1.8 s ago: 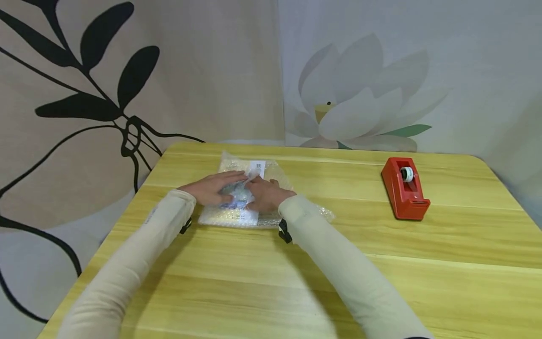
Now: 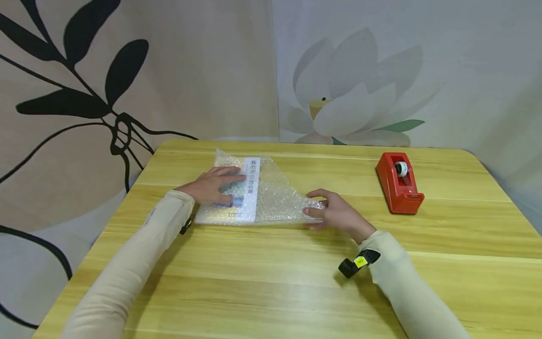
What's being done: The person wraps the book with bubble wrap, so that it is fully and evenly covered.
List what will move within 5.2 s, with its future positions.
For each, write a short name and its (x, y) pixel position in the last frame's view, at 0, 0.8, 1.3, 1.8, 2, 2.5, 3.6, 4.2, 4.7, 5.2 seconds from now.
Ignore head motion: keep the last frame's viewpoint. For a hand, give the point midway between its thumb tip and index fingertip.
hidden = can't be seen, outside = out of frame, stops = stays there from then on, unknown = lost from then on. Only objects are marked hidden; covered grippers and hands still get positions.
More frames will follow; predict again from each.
clear bubble wrap sheet: (246, 192) (244, 193) (238, 191) (230, 191) (230, 191) (230, 189) (235, 189) stops
left hand: (234, 188) (234, 187) (234, 188) (229, 178) (224, 182) (229, 183) (220, 195) (219, 196) unknown
right hand: (299, 203) (271, 204) (248, 196) (231, 199) (227, 203) (222, 208) (240, 201) (328, 189) (384, 184) (409, 192)

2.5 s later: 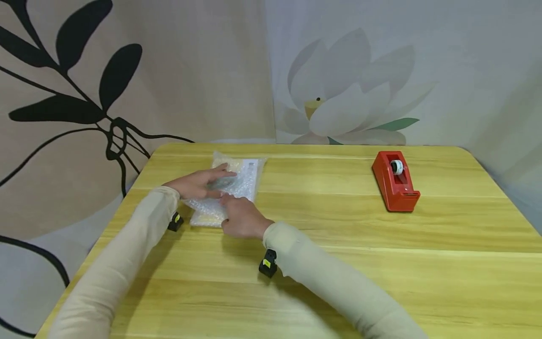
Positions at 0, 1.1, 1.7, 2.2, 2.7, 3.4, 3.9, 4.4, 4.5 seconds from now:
strip of clear tape: hidden hidden hidden hidden hidden (405, 186) (406, 165) (404, 154) (407, 147)
left hand: (226, 185) (217, 197) (216, 199) unknown
right hand: (219, 210) (237, 203) (325, 189) (380, 183) (405, 190) (404, 185) (401, 161) (400, 144) (403, 138)

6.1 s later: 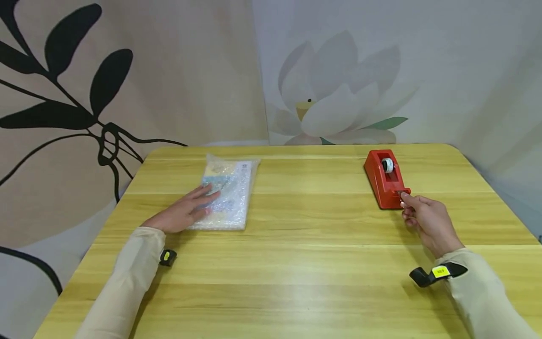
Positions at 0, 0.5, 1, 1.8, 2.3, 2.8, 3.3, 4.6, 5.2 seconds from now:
strip of clear tape: (401, 195) (401, 195) (390, 206) (320, 196) (281, 198) (244, 188) (233, 186) (228, 183) (230, 181)
right hand: (394, 197) (394, 195) (386, 203) (317, 202) (276, 199) (241, 191) (228, 188) (226, 188) (227, 182)

